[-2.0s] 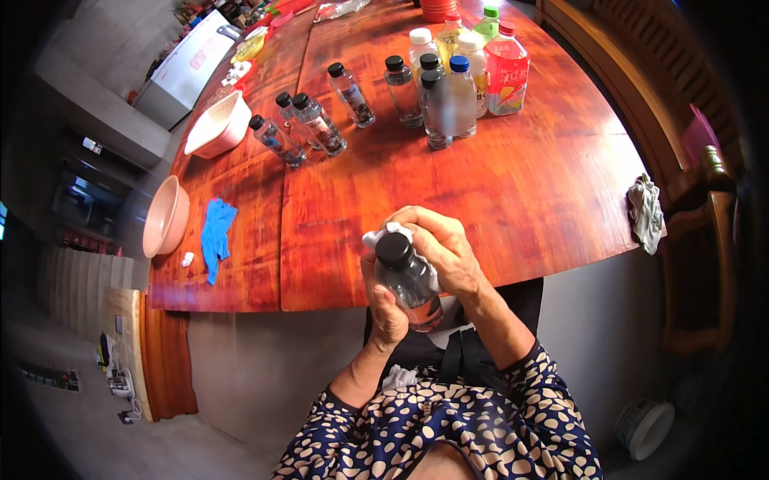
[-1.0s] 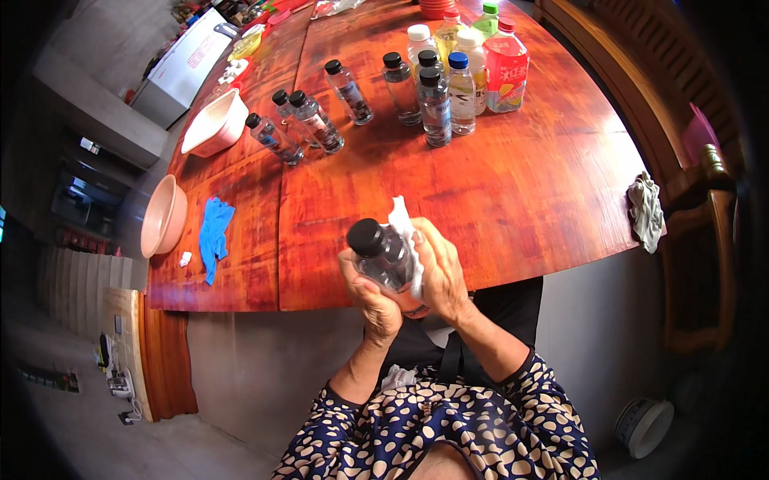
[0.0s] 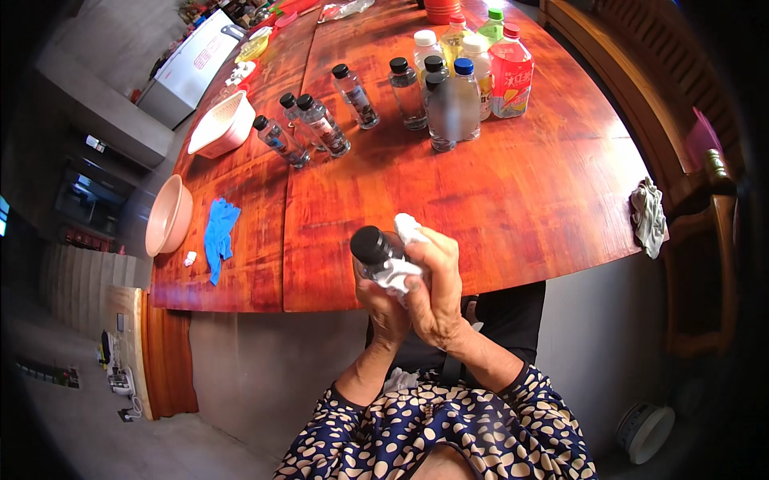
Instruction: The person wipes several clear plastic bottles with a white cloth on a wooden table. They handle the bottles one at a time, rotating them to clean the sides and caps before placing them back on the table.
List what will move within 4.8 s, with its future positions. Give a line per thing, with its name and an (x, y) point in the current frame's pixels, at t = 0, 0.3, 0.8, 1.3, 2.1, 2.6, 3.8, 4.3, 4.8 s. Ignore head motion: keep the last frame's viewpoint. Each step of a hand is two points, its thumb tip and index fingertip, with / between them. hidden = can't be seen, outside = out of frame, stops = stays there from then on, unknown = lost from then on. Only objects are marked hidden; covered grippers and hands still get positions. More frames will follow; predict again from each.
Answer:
clear plastic bottle with black cap: (384, 264) (394, 279) (385, 262) (407, 290) (377, 256) (371, 251) (369, 252) (362, 252) (374, 256)
white cloth: (400, 262) (410, 250) (402, 255) (426, 264) (408, 250) (405, 240) (426, 275) (407, 253) (399, 259)
left hand: (350, 286)/(379, 241) (364, 299)/(382, 245) (385, 280)/(382, 254) (358, 300)/(391, 249) (343, 277)/(369, 238) (343, 271)/(372, 234) (307, 263)/(358, 221) (313, 266)/(356, 229) (343, 283)/(383, 239)
right hand: (401, 279)/(410, 245) (411, 250)/(400, 220) (405, 277)/(411, 263) (420, 255)/(394, 239) (397, 275)/(405, 264) (397, 266)/(401, 250) (436, 239)/(419, 239) (414, 257)/(418, 244) (402, 270)/(403, 257)

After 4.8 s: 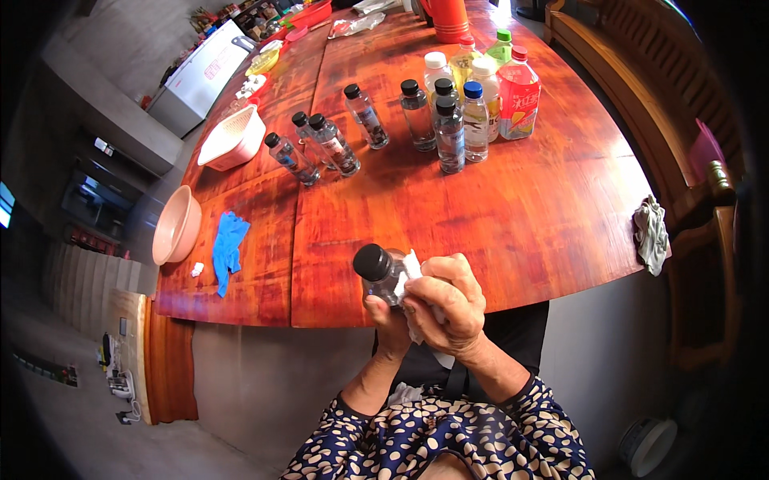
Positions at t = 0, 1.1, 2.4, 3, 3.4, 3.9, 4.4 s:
clear plastic bottle with black cap: (384, 277) (393, 277) (418, 291) (400, 284) (390, 282) (392, 276) (386, 276)
white cloth: (410, 282) (411, 274) (445, 283) (420, 289) (446, 280) (419, 281) (415, 286)
left hand: (354, 303)/(393, 260) (375, 297)/(404, 255) (413, 307)/(406, 260) (389, 289)/(397, 270) (360, 286)/(382, 257) (379, 303)/(394, 254) (350, 295)/(370, 254)
right hand: (412, 292)/(414, 281) (405, 306)/(412, 249) (440, 255)/(422, 233) (416, 296)/(420, 270) (439, 292)/(453, 253) (411, 292)/(411, 250) (417, 298)/(416, 264)

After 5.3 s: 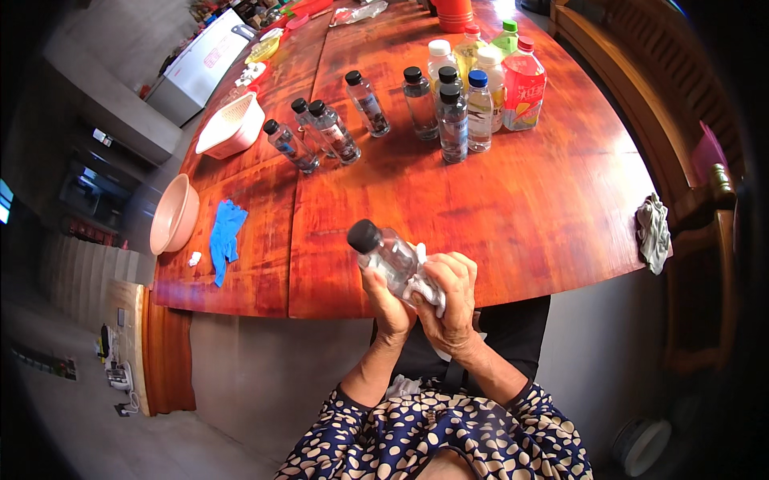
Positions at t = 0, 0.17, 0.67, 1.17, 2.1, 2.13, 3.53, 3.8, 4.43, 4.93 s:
clear plastic bottle with black cap: (388, 260) (396, 266) (429, 306) (422, 292) (444, 315) (446, 317) (385, 262) (386, 264) (372, 259) (382, 264)
white cloth: (423, 286) (428, 282) (441, 261) (455, 280) (465, 287) (467, 288) (424, 274) (436, 286) (432, 260) (415, 276)
left hand: (356, 270)/(392, 243) (366, 286)/(400, 245) (392, 321)/(438, 264) (392, 309)/(420, 254) (433, 354)/(449, 274) (432, 357)/(453, 274) (357, 284)/(378, 239) (334, 279)/(378, 231) (314, 264)/(357, 230) (346, 292)/(394, 241)
right hand: (412, 294)/(430, 265) (411, 291)/(426, 257) (436, 269)/(412, 258) (434, 281)/(439, 253) (470, 294)/(447, 292) (473, 297)/(448, 296) (418, 286)/(423, 254) (449, 271)/(432, 260) (426, 268)/(426, 250) (401, 291)/(413, 255)

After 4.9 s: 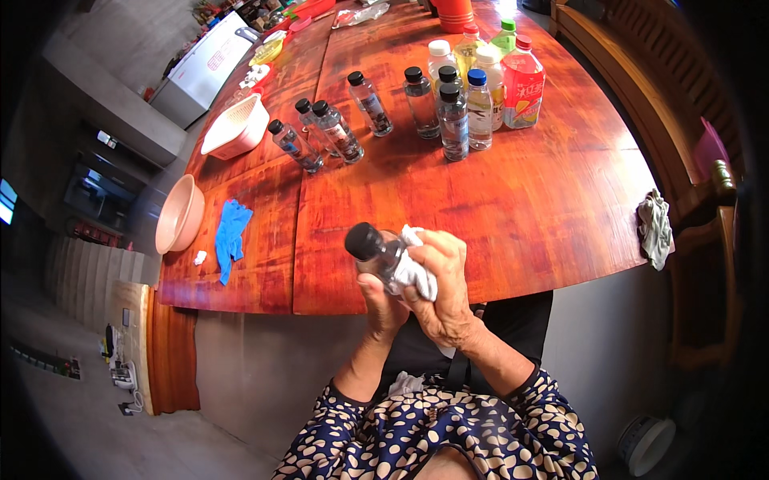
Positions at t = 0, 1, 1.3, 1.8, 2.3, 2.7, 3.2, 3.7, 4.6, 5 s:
clear plastic bottle with black cap: (381, 258) (385, 259) (385, 262) (378, 259) (383, 252) (396, 258) (398, 255) (391, 249) (411, 149) (418, 131)
white cloth: (413, 269) (431, 265) (439, 291) (436, 281) (405, 250) (418, 263) (442, 289) (417, 261) (445, 288) (445, 288)
left hand: (346, 286)/(393, 237) (348, 269)/(363, 232) (327, 266)/(366, 230) (326, 257)/(361, 232) (377, 263)/(384, 239) (407, 281)/(389, 237) (408, 261)/(378, 228) (413, 261)/(387, 230) (419, 143)/(398, 120) (425, 123)/(408, 102)
right hand: (400, 285)/(411, 249) (430, 272)/(429, 250) (441, 268)/(432, 258) (426, 288)/(434, 270) (402, 256)/(404, 232) (424, 236)/(418, 227) (438, 268)/(441, 250) (422, 246)/(420, 231) (456, 274)/(451, 250) (457, 277)/(451, 254)

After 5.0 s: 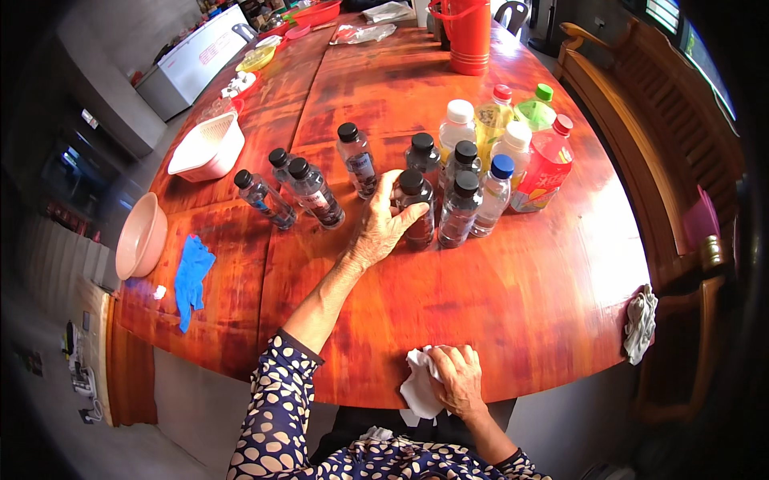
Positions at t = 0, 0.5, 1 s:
left hand: (426, 206)/(409, 174) (378, 172)/(336, 147) (378, 162)/(341, 143)

